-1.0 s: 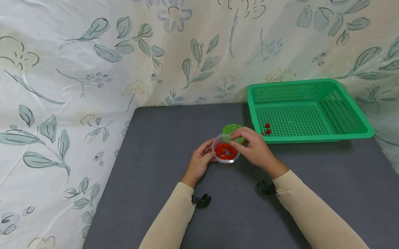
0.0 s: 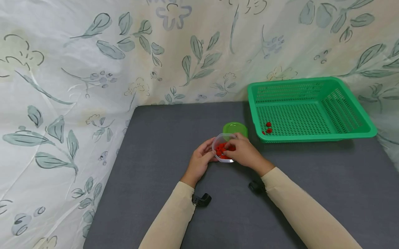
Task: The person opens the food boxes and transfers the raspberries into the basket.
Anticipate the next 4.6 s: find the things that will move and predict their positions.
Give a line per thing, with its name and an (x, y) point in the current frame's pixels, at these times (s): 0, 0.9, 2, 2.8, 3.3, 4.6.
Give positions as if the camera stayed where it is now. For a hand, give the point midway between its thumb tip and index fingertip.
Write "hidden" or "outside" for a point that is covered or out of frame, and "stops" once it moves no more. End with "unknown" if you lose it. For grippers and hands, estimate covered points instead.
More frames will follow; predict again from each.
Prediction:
red raspberry: hidden hidden (223, 147) (228, 136) (237, 129) (257, 115)
right hand: (226, 152) (224, 153) (226, 147) (230, 138) (240, 131) (260, 117)

